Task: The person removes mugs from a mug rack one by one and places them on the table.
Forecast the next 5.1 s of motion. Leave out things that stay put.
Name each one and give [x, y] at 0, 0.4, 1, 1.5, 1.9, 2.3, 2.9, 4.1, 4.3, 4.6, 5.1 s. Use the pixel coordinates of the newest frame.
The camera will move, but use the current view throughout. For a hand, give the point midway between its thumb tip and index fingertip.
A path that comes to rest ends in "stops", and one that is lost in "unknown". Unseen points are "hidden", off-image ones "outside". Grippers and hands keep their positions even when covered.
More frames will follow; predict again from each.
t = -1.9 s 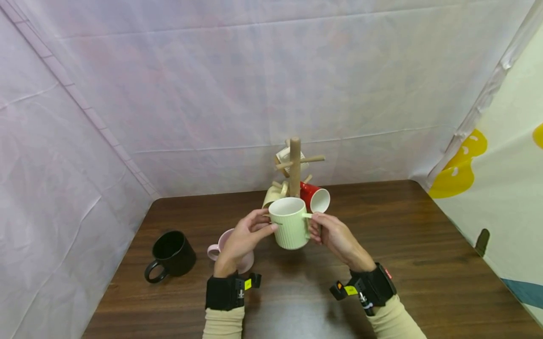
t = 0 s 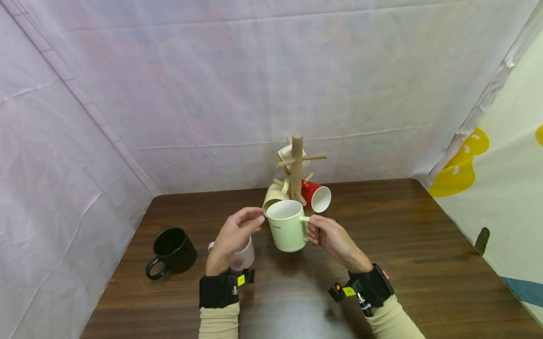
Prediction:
pale green ribbed mug: [287, 226] [285, 228] [282, 231] [281, 233] [280, 234] [280, 235] [279, 236] [276, 238] stops
right hand: [310, 224] [307, 227] [304, 230] [303, 231] [301, 232] [301, 233] [300, 235] [296, 237] stops

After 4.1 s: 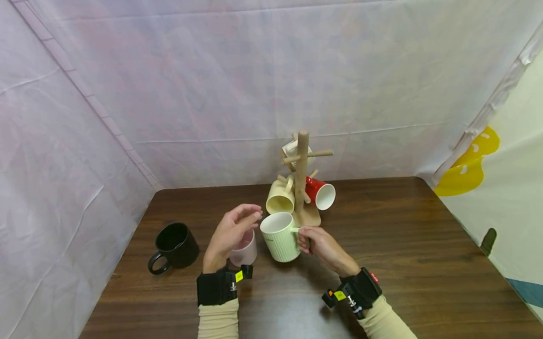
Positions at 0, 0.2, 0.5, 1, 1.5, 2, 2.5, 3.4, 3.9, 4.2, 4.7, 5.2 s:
right hand: [300, 235] [299, 235] [298, 236] [297, 236] [298, 239] [301, 245] [303, 249] [304, 255] [304, 257] [302, 257] stops

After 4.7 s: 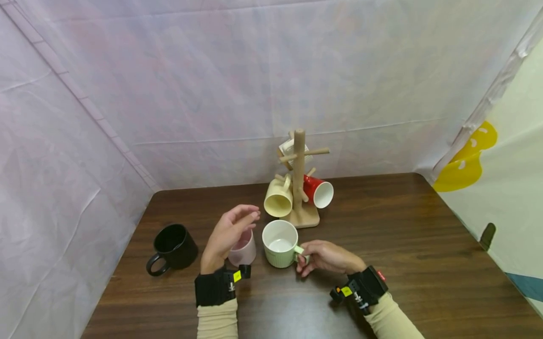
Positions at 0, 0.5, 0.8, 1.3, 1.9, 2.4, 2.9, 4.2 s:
right hand: [298, 257] [298, 256] [299, 253] [302, 247] [314, 228] [324, 218] [329, 212] [322, 194]

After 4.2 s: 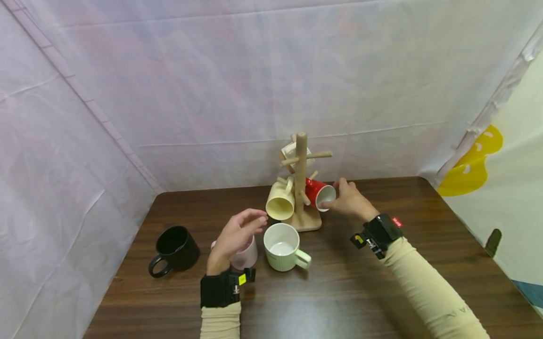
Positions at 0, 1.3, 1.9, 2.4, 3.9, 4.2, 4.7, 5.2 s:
red mug with white interior: [320, 194] [318, 192] [317, 192] [318, 192] [319, 189] [321, 189] [323, 186] [329, 186]
right hand: [325, 197] [316, 192] [313, 191] [313, 192] [319, 191] [322, 189] [325, 187] [332, 186]

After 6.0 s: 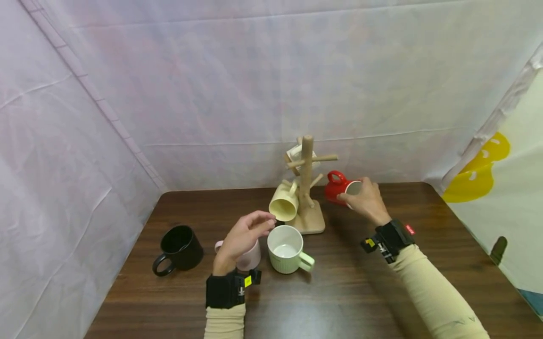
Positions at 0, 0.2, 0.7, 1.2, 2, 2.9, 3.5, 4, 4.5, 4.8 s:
red mug with white interior: [343, 192] [346, 194] [353, 198] [352, 205] [348, 213] [343, 220] [341, 224] [343, 227] [344, 233] [347, 235]
left hand: [273, 220] [274, 221] [281, 222] [292, 220] [302, 224] [312, 226] [316, 225] [312, 221] [317, 223] [321, 226]
right hand: [346, 189] [349, 189] [355, 191] [352, 195] [346, 205] [338, 212] [335, 216] [337, 219] [339, 225] [341, 227]

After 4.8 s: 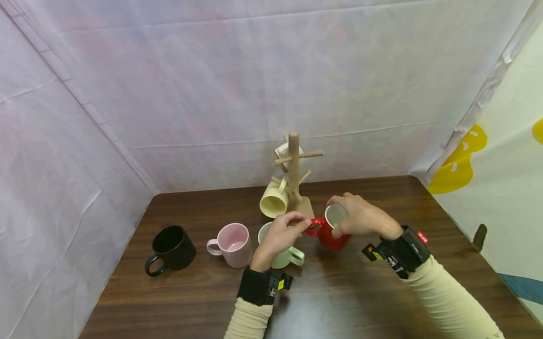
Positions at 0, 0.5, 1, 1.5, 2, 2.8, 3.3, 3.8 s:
left hand: [309, 220] [317, 229] [319, 233] [316, 235] [318, 235] [315, 232] [316, 231] [320, 229]

